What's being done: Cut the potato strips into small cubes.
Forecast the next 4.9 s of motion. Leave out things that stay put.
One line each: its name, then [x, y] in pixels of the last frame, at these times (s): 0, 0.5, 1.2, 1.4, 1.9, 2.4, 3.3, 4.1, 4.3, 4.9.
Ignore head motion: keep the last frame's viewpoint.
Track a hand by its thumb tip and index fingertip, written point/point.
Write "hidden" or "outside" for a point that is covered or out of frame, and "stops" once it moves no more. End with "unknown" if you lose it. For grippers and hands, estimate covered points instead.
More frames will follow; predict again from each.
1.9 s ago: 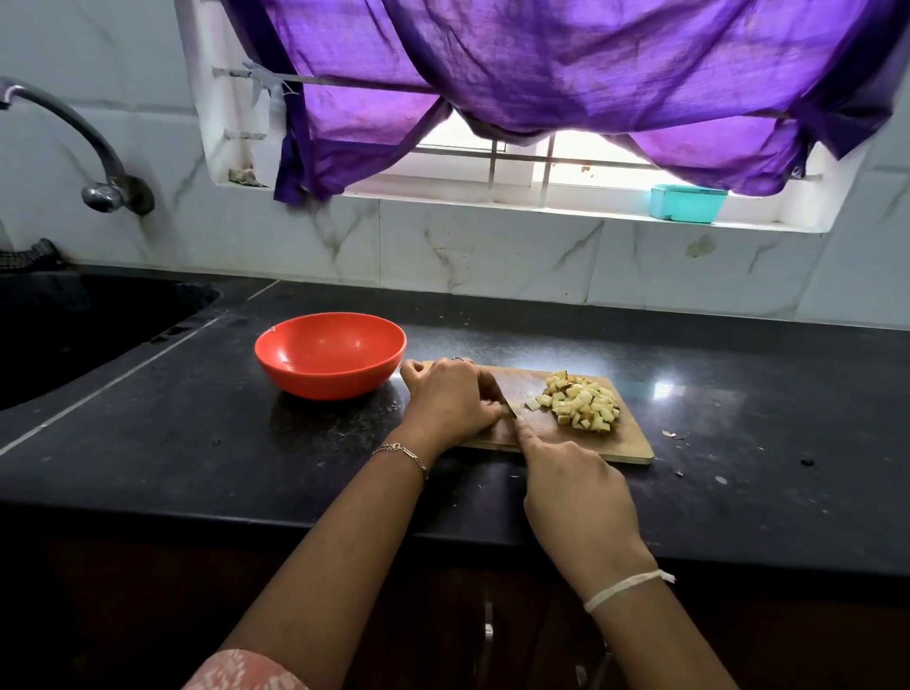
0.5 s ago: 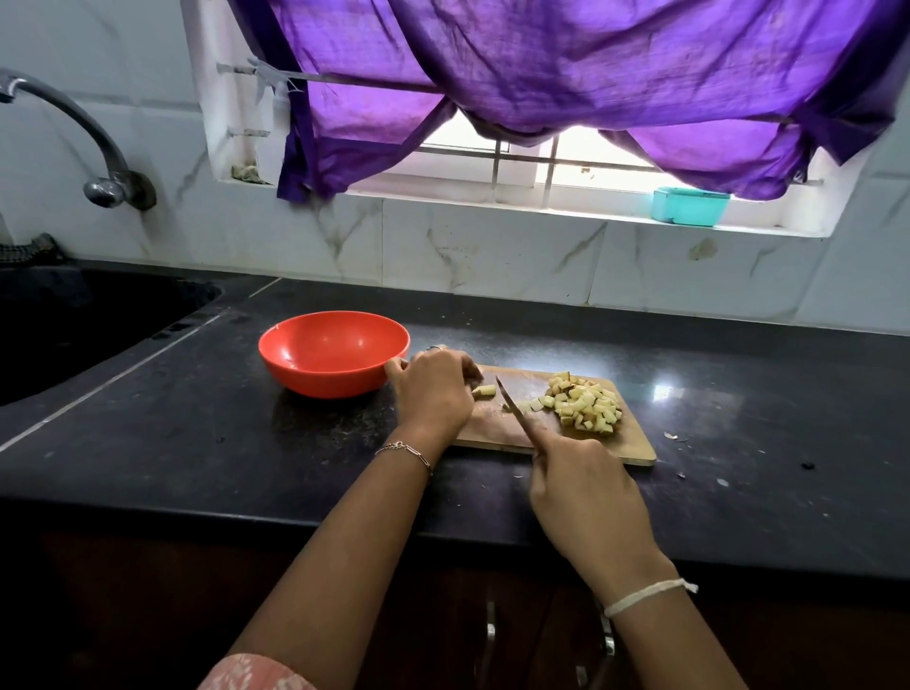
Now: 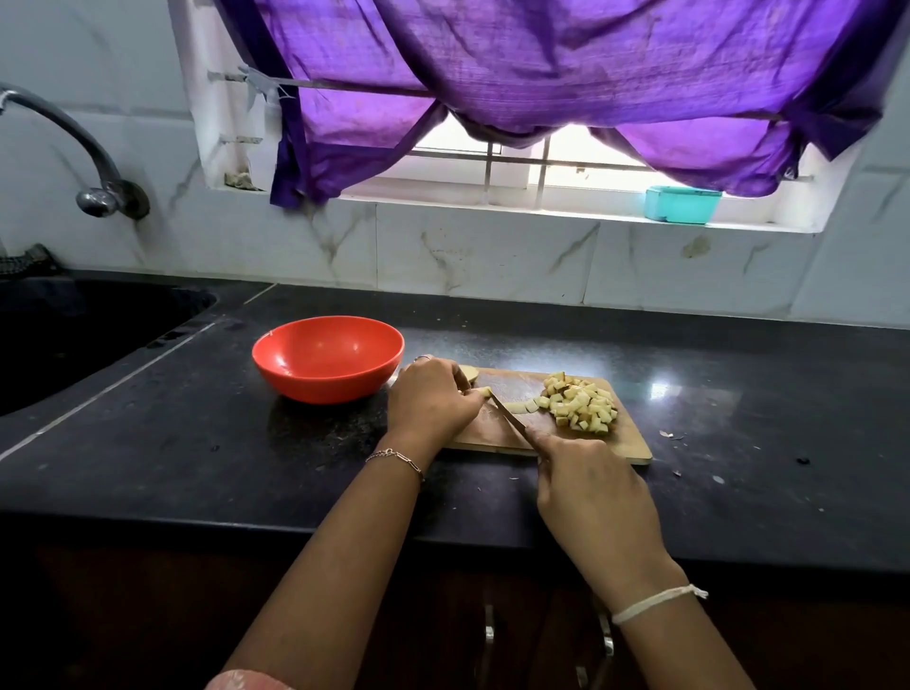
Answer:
small knife with red handle: [518, 424] [531, 420] [568, 419] [560, 430] [549, 429] [535, 424] [524, 414] [519, 419] [527, 411] [524, 420]
potato strip: [481, 393] [477, 393] [508, 414] stops
left hand: [481, 387]/[470, 385] [467, 393]/[467, 381] [502, 413]/[511, 394] [504, 418]/[512, 395] [513, 408]/[513, 400] [511, 410]/[513, 401] [511, 410]/[509, 403] [505, 409]/[502, 404] [513, 405]/[502, 401] [505, 406]/[504, 403]
right hand: [543, 442]/[522, 396] [561, 439]/[535, 399] [594, 450]/[575, 399] [571, 454]/[563, 400] [573, 455]/[557, 395] [562, 453]/[540, 391] [559, 446]/[535, 387] [553, 441]/[525, 387] [553, 442]/[534, 383] [557, 449]/[532, 388]

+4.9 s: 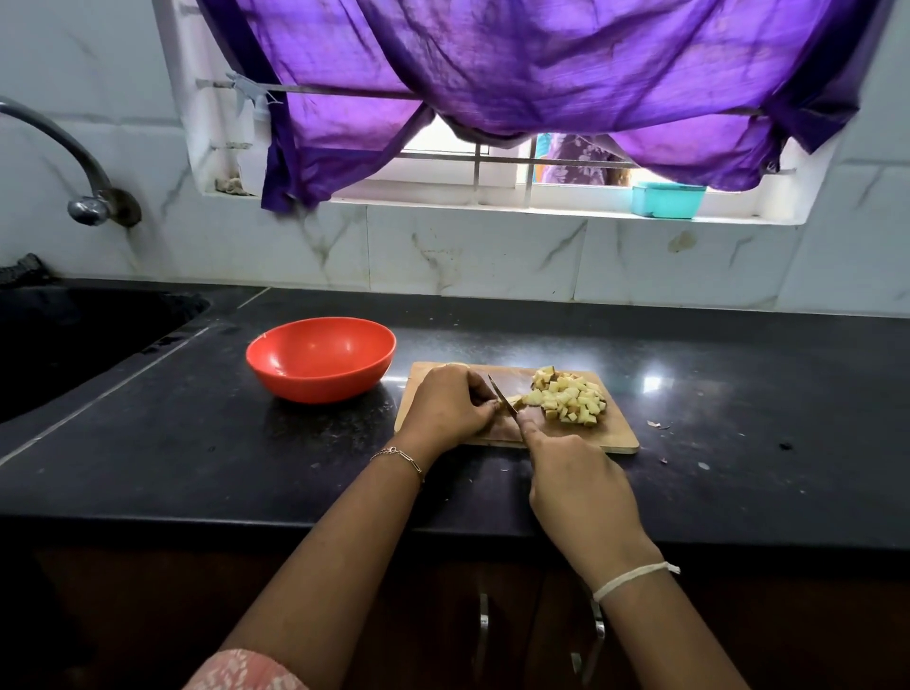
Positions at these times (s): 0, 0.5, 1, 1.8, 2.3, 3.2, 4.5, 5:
small knife with red handle: [513, 413] [518, 408] [505, 411] [548, 416] [567, 417] [526, 423] [517, 412] [518, 414]
potato strip: hidden hidden hidden hidden hidden [464, 389] [498, 405] [499, 404]
left hand: [495, 400]/[495, 398] [496, 401]/[494, 399] [494, 402]/[495, 400] [528, 388]/[523, 388] [541, 389]/[551, 383] [434, 371]/[452, 365] [503, 404]/[499, 408] [501, 390]/[494, 389]
right hand: [545, 440]/[520, 381] [544, 437]/[528, 378] [535, 436]/[511, 382] [571, 442]/[553, 385] [581, 421]/[579, 428] [539, 437]/[520, 392] [544, 438]/[521, 386] [542, 445]/[525, 386]

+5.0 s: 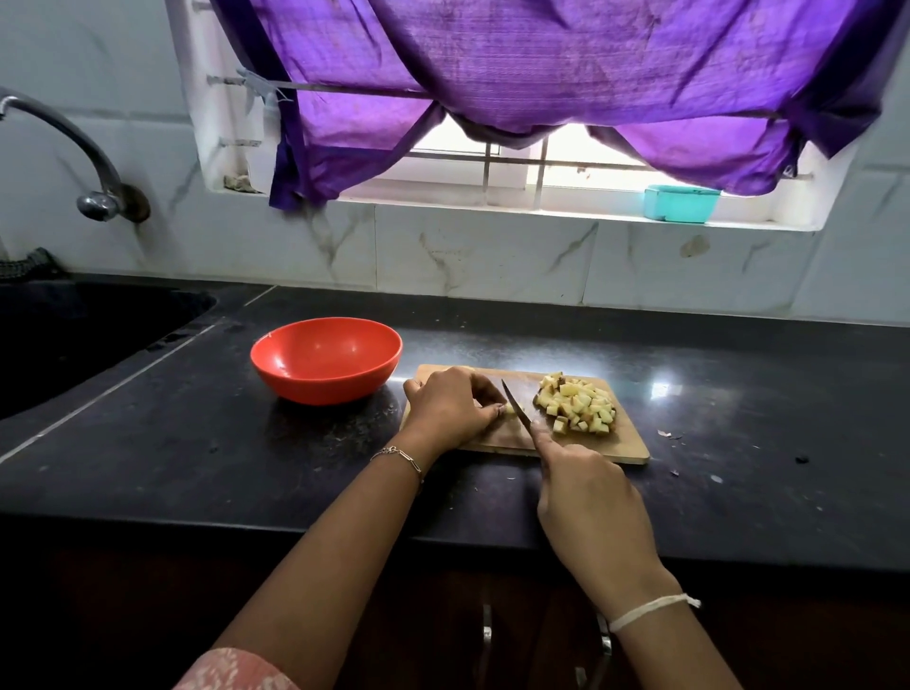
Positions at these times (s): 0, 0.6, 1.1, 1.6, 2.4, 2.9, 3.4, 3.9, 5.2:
small knife with red handle: [526, 421] [526, 422] [512, 412] [515, 419] [510, 418] [540, 409] [545, 425] [582, 410] [533, 414]
left hand: [508, 395]/[501, 395] [507, 403]/[490, 404] [504, 399]/[494, 400] [506, 408]/[499, 407] [496, 408]/[487, 411] [512, 395]/[499, 400] [506, 394]/[497, 391] [563, 450]/[563, 444] [474, 379]/[464, 358]
right hand: [550, 454]/[534, 393] [553, 457]/[537, 389] [540, 441]/[520, 388] [535, 448]/[519, 392] [534, 450]/[517, 390] [554, 440]/[544, 383] [562, 453]/[541, 396] [588, 432]/[581, 392] [550, 431]/[533, 406]

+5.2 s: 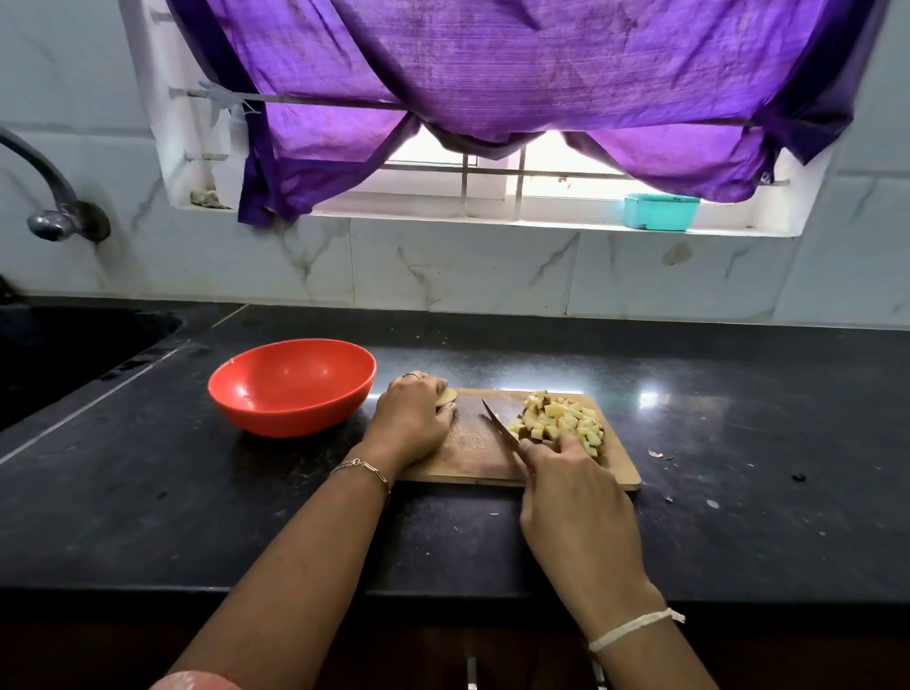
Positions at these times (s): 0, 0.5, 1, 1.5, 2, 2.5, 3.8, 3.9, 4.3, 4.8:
small knife with red handle: [515, 441] [524, 433] [515, 439] [508, 444] [499, 431] [504, 447] [500, 449] [495, 446] [485, 436] [482, 435]
round potato slice: [445, 397] [458, 415] [480, 431] [482, 429] [484, 430] [478, 427] stops
left hand: [454, 401]/[443, 379] [473, 427]/[459, 401] [477, 440]/[468, 410] [489, 439]/[478, 412] [494, 446]/[480, 418] [487, 440]/[472, 415] [487, 446]/[475, 418] [493, 449]/[475, 421] stops
right hand: [534, 460]/[515, 432] [538, 453]/[527, 406] [537, 464]/[521, 410] [534, 477]/[516, 410] [528, 462]/[506, 401] [530, 480]/[510, 413] [527, 478]/[508, 413] [524, 479]/[502, 415] [517, 465]/[495, 409] [508, 458]/[487, 413]

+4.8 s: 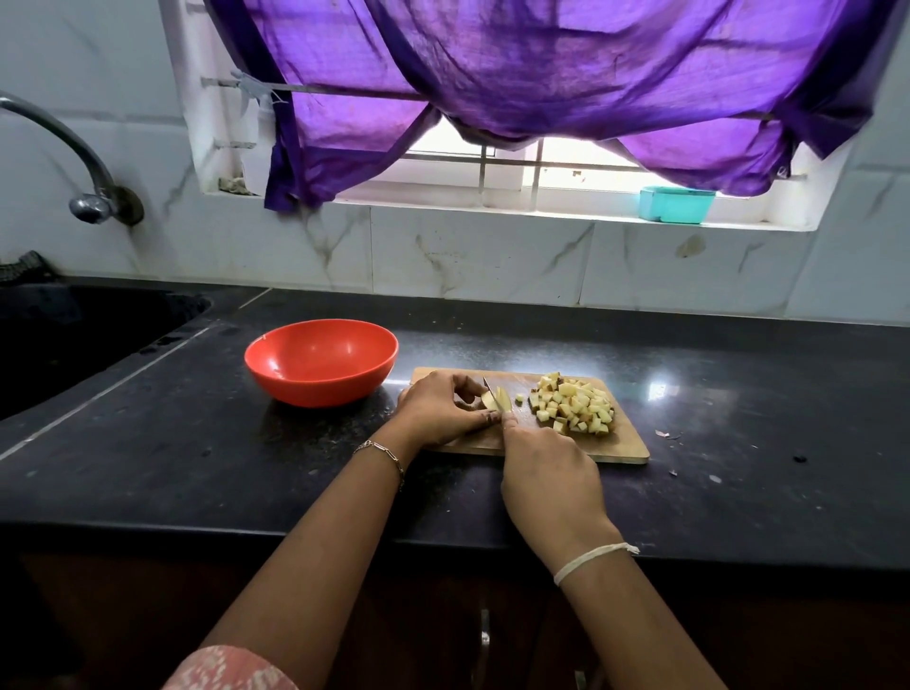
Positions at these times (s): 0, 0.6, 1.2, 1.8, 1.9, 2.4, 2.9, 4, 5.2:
small knife with red handle: [499, 408] [501, 409] [499, 411] [491, 406] [492, 406] [492, 405] [500, 420] [533, 426] [551, 406]
left hand: [509, 417]/[490, 399] [490, 412]/[482, 393] [491, 412]/[482, 394] [488, 411]/[482, 398] [486, 410]/[480, 398] [487, 404]/[484, 396] [489, 401]/[485, 391] [504, 409]/[526, 391] [509, 412]/[507, 393]
right hand: [523, 429]/[504, 388] [517, 444]/[509, 386] [518, 449]/[508, 390] [511, 430]/[498, 382] [513, 426]/[497, 392] [508, 428]/[496, 416] [518, 449]/[501, 411] [545, 422]/[521, 378] [554, 429]/[549, 394]

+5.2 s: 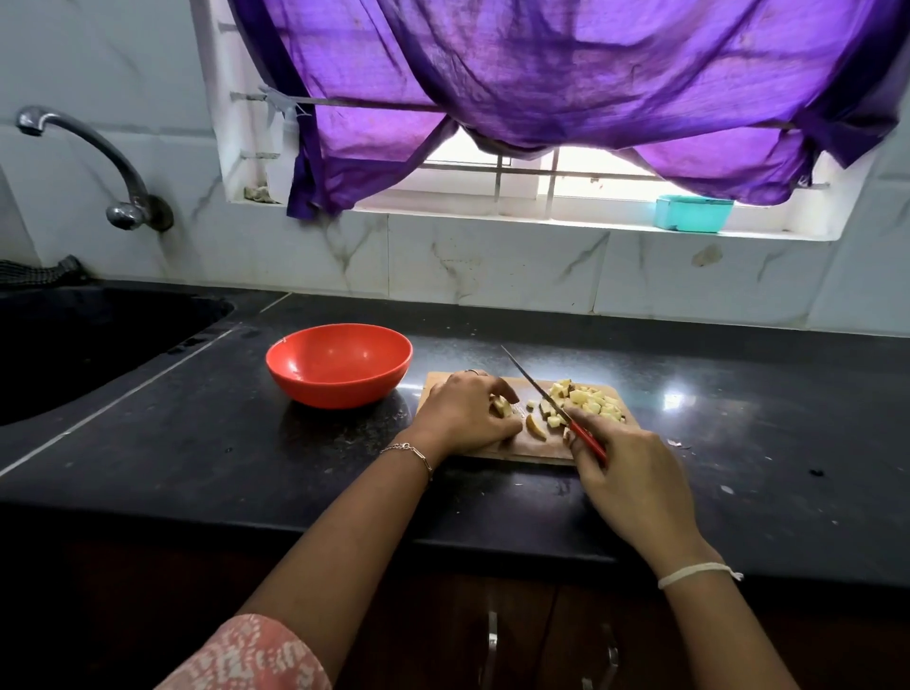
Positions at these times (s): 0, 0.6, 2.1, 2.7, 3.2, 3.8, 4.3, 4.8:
small knife with red handle: [562, 413] [565, 412] [544, 426] [541, 429] [525, 420] [522, 422] [544, 419] [569, 426]
round potato slice: [500, 407] [478, 385] hidden hidden hidden hidden hidden hidden
curved potato strip with skin: [535, 427] [535, 427] [522, 416] [521, 416] [518, 416] [515, 415] hidden hidden
left hand: [520, 418]/[518, 399] [486, 391]/[495, 379] [523, 402]/[511, 401] [525, 400]/[508, 403] [521, 403]/[507, 410] [515, 405]/[506, 407] [516, 398]/[506, 401] [541, 384]/[540, 374]
right hand: [564, 435]/[559, 401] [570, 433]/[565, 398] [570, 453]/[548, 395] [560, 454]/[543, 395] [557, 441]/[531, 386] [551, 452]/[527, 394] [571, 451]/[549, 390] [586, 450]/[592, 384]

